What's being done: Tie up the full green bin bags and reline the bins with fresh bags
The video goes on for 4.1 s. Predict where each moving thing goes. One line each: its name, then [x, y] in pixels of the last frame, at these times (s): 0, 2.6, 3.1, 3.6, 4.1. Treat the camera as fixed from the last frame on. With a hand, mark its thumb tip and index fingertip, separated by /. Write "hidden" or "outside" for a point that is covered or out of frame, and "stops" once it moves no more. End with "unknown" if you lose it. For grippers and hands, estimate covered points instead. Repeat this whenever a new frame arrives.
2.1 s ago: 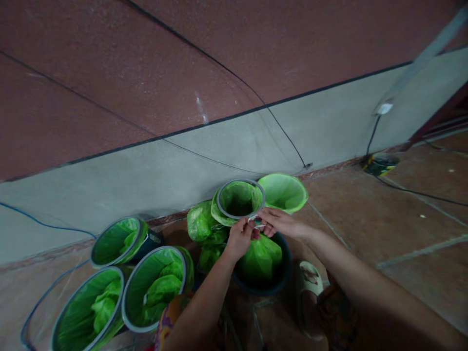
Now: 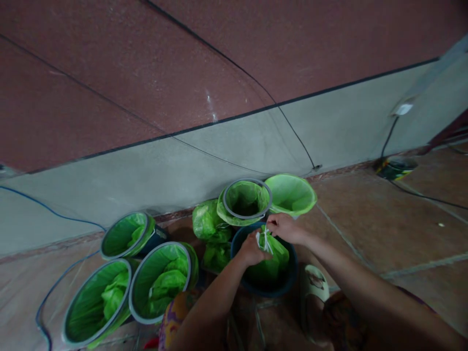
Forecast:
full green bag with white drawstring: [269, 258] [199, 222] stops
fresh green bin bag: [216, 256] [216, 256] [216, 256] [204, 246] [192, 257]
left hand: [270, 257]/[268, 242] [197, 213]/[196, 210] [181, 211]/[181, 210] [164, 215]/[166, 215] [175, 225]/[175, 218]

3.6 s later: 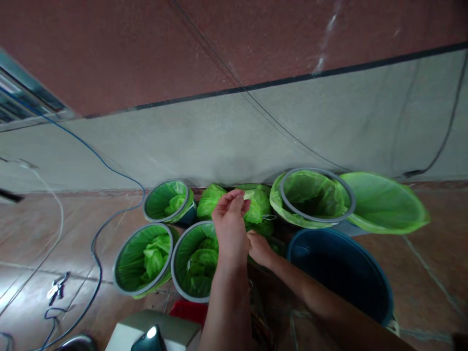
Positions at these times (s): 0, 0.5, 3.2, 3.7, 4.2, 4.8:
fresh green bin bag: [262, 237] [267, 253] [261, 243] outside hidden outside
left hand: [244, 193]/[241, 193] [247, 208]/[243, 199] [231, 217]/[234, 213] [253, 226]/[236, 203] outside outside
right hand: [244, 241]/[243, 245] [271, 226]/[265, 224] [312, 252]/[303, 242] unknown

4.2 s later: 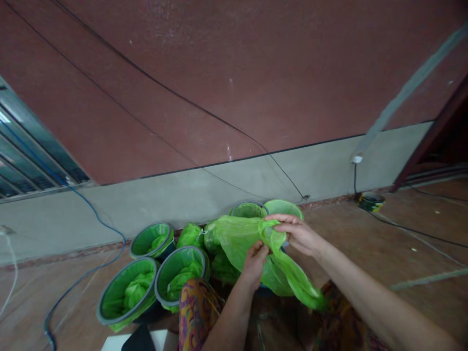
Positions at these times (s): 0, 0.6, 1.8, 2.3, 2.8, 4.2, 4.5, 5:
fresh green bin bag: [260, 252] [259, 239] [303, 232] [302, 221] [294, 204] [297, 269] [282, 272] [229, 286]
left hand: [271, 246]/[272, 247] [236, 235]/[243, 226] [251, 228]/[246, 220] [248, 226]/[244, 221] [234, 216]/[230, 213] [273, 240]/[273, 243] [261, 245]/[258, 240] [202, 268]/[199, 259]
right hand: [273, 229]/[264, 222] [289, 219]/[280, 217] [372, 236]/[370, 242] [394, 241]/[393, 244] unknown

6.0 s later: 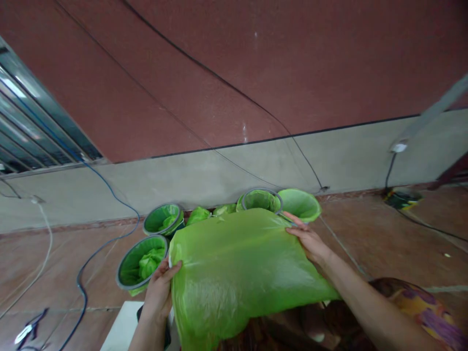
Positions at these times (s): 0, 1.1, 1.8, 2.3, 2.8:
fresh green bin bag: [241, 271] [268, 216] [274, 223] [276, 241] [281, 251]
left hand: [185, 266]/[181, 253] [208, 237]/[212, 224] [195, 218]/[195, 226] [208, 213]/[209, 218] [221, 239]/[213, 218]

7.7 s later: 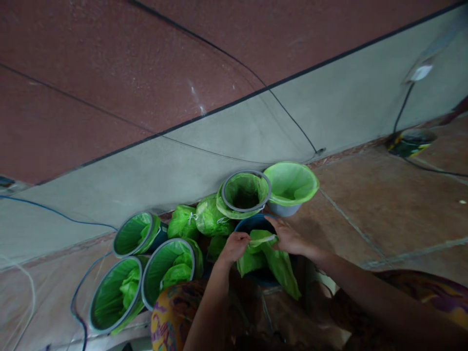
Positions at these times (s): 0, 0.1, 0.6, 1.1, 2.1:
fresh green bin bag: [266, 255] [265, 255] [262, 246] [269, 255] [265, 258]
left hand: [248, 241]/[253, 247] [247, 239]/[253, 245] [254, 242]/[233, 235] [220, 253]/[221, 250] [242, 231]/[244, 231]
right hand: [272, 247]/[263, 222] [269, 244]/[261, 227] [266, 231]/[265, 237] unknown

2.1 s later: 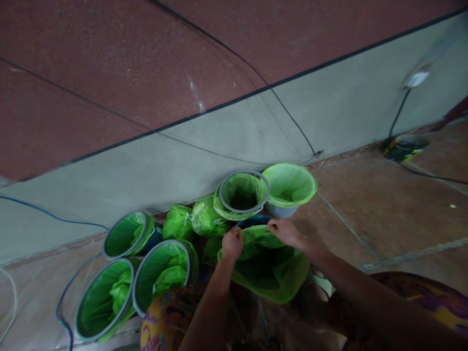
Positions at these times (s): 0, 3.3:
dark blue plastic bin: [256, 222] [283, 290]
right hand: [268, 226]/[268, 232] [295, 275]/[301, 285]

